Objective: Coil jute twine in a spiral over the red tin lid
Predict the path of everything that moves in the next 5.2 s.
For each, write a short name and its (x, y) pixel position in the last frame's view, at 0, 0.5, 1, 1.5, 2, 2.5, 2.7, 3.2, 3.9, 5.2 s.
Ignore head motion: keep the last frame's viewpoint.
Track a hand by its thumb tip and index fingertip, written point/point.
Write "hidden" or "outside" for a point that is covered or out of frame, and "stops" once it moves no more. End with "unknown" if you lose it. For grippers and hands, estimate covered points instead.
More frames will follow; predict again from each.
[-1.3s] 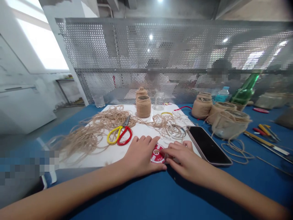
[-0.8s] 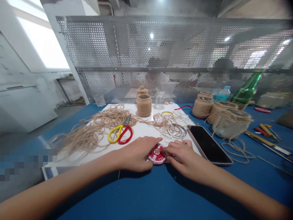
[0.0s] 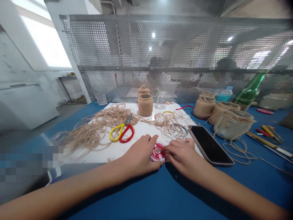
left hand: (160, 162)/(160, 140) (166, 166)/(157, 146) (156, 148)/(156, 150) (156, 151)/(155, 152) (157, 148)/(158, 151) (154, 162)/(168, 144) (158, 167)/(163, 142) (166, 164)/(157, 141) (153, 146)/(155, 141) (154, 146)/(159, 146)

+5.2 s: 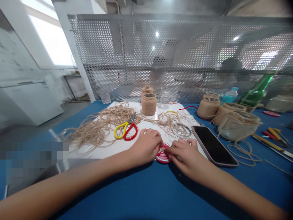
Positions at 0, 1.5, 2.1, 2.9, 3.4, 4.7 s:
left hand: (158, 144)/(163, 144) (170, 154)/(162, 136) (160, 159)/(171, 139) (171, 171)/(162, 143) (162, 167)/(166, 138) (154, 142)/(158, 140)

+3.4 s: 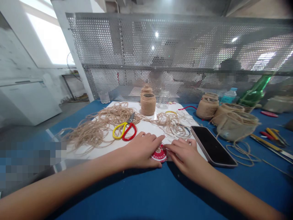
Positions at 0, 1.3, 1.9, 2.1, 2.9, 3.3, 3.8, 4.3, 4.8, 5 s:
red tin lid: (159, 153) (157, 153) (158, 154) (157, 153) (157, 147) (157, 149) (158, 150) (158, 153) (159, 155) (156, 151)
left hand: (160, 167)/(165, 138) (153, 143)/(156, 140) (154, 154)/(157, 154) (149, 142)/(155, 146) (161, 162)/(159, 135) (164, 167)/(158, 138) (157, 145)/(158, 141) (151, 144)/(154, 145) (153, 143)/(155, 142) (152, 139)/(153, 141)

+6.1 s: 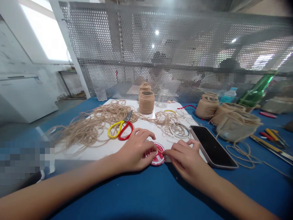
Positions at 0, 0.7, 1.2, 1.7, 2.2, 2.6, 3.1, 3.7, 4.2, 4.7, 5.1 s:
left hand: (154, 152)/(156, 151) (156, 157)/(159, 141) (144, 163)/(162, 136) (153, 163)/(161, 136) (157, 164)/(160, 140) (158, 166)/(157, 147) (158, 164)/(157, 147) (157, 163)/(157, 148) (153, 148)/(158, 144) (149, 147)/(155, 150) (147, 163)/(160, 140)
right hand: (172, 155)/(165, 158) (172, 156)/(163, 149) (181, 157)/(166, 138) (176, 153)/(169, 152) (173, 157)/(165, 157) (174, 156)/(166, 158) (174, 157)/(165, 158) (169, 161)/(161, 162) stops

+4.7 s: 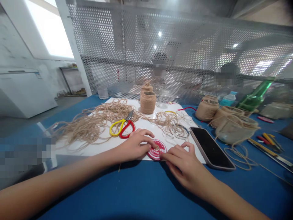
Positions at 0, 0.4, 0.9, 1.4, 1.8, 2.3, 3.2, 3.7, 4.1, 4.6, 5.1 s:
left hand: (150, 146)/(156, 149) (148, 161)/(161, 139) (155, 161)/(162, 134) (160, 174)/(154, 140) (145, 161)/(159, 135) (153, 164)/(156, 139) (157, 160)/(152, 145) (157, 152)/(151, 144) (153, 146)/(150, 140) (153, 144)/(151, 144) (151, 143)/(152, 144)
right hand: (169, 160)/(161, 160) (170, 159)/(161, 160) (171, 160)/(162, 159) (172, 157)/(164, 155) (177, 155)/(168, 151) (175, 154)/(169, 154) (170, 159)/(159, 157) (170, 159)/(160, 157) (171, 157)/(161, 154) stops

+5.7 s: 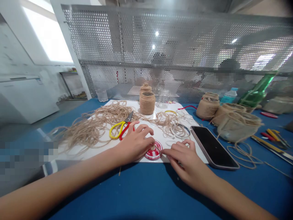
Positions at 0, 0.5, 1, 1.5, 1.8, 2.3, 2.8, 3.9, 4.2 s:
red tin lid: (153, 150) (153, 150) (153, 151) (153, 151) (153, 150) (152, 151) (151, 151) (148, 153) (149, 154)
jute twine strand: (155, 148) (155, 149) (156, 151) (155, 149) (155, 149) (154, 149) (152, 149) (151, 151) (151, 152)
left hand: (151, 144)/(153, 145) (153, 145)/(153, 146) (156, 148)/(153, 147) (153, 148)/(153, 147) (154, 149)/(152, 147) (149, 166)/(164, 135) (156, 168)/(161, 137) (147, 168)/(150, 144) (150, 174)/(147, 146)
right hand: (171, 157)/(162, 157) (175, 157)/(169, 155) (170, 169)/(163, 165) (172, 162)/(164, 159) (173, 159)/(170, 158) (173, 160)/(169, 156) (174, 160)/(168, 156) (177, 158)/(168, 160) (174, 161)/(167, 163)

